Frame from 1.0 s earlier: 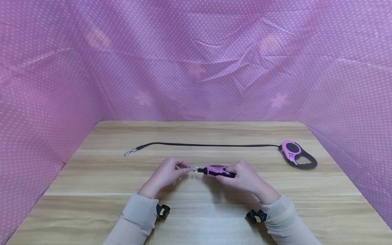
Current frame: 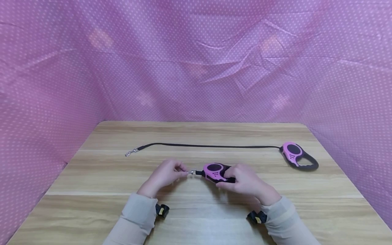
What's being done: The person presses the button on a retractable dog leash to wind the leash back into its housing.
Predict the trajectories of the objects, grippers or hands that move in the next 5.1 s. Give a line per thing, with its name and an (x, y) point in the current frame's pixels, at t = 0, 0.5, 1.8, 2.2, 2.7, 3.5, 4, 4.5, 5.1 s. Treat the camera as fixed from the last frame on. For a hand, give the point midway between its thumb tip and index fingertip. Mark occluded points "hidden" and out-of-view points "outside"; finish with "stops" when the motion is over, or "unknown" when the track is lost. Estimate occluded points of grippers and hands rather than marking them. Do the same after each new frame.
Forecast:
left hand: (185, 174) (183, 176) (175, 163) (166, 155) (158, 150) (147, 142) (142, 138) (137, 137) (135, 138)
right hand: (221, 186) (220, 195) (226, 177) (234, 170) (246, 160) (269, 147) (285, 144) (291, 147) (296, 150)

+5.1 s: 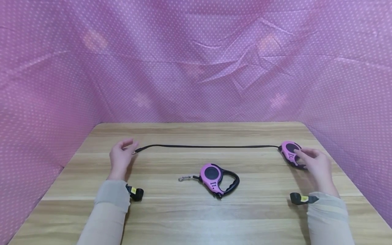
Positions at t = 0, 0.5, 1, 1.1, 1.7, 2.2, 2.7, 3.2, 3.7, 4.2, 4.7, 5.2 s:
left hand: (132, 141) (133, 143) (137, 148) (137, 150) (136, 155) (136, 157) (137, 157) (138, 154) (132, 147) (129, 144) stops
right hand: (294, 149) (293, 152) (293, 155) (292, 155) (287, 160) (286, 165) (286, 162) (287, 160) (290, 154) stops

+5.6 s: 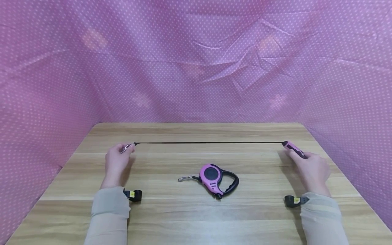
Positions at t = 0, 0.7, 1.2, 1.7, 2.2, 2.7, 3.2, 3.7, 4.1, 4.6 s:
pink and black retractable dog leash: (296, 150) (293, 150) (292, 149) (291, 148) (290, 148) (288, 149) (287, 149) stops
right hand: (290, 155) (287, 155) (286, 155) (288, 156) (287, 156) (284, 156) (282, 156) (282, 155) (281, 153) (279, 153)

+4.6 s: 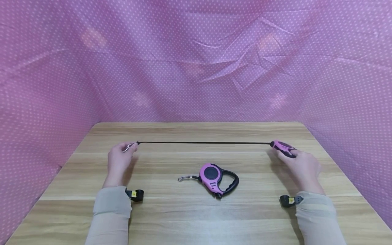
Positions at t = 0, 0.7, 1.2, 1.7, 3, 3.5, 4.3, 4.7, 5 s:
pink and black retractable dog leash: (284, 148) (281, 149) (279, 149) (276, 149) (271, 149) (270, 149) (267, 149) stops
left hand: (133, 144) (134, 145) (134, 145) (136, 145) (140, 145) (141, 145) (142, 145) stops
right hand: (279, 152) (275, 154) (273, 154) (271, 155) (267, 155) (265, 156) (263, 153) stops

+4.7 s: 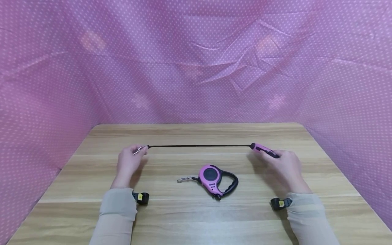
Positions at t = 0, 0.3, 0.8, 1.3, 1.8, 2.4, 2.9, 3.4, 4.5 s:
pink and black retractable dog leash: (265, 150) (265, 150) (264, 150) (263, 151) (262, 151) (258, 152) (257, 152) stops
left hand: (143, 147) (144, 147) (145, 148) (147, 149) (148, 149) (150, 150) (151, 150) (152, 151) (154, 151)
right hand: (261, 155) (261, 154) (260, 157) (259, 156) (257, 157) (255, 157) stops

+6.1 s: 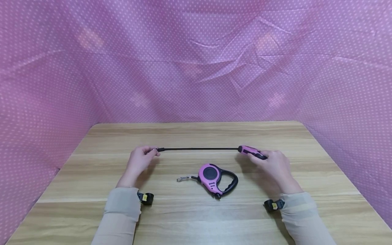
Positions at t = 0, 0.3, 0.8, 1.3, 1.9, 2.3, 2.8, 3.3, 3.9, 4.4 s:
pink and black retractable dog leash: (252, 152) (252, 152) (251, 152) (250, 152) (248, 152) (247, 153) (246, 153) stops
left hand: (155, 151) (155, 151) (157, 151) (159, 151) (162, 152) (164, 153) (166, 153) (168, 153) (169, 154) (171, 154)

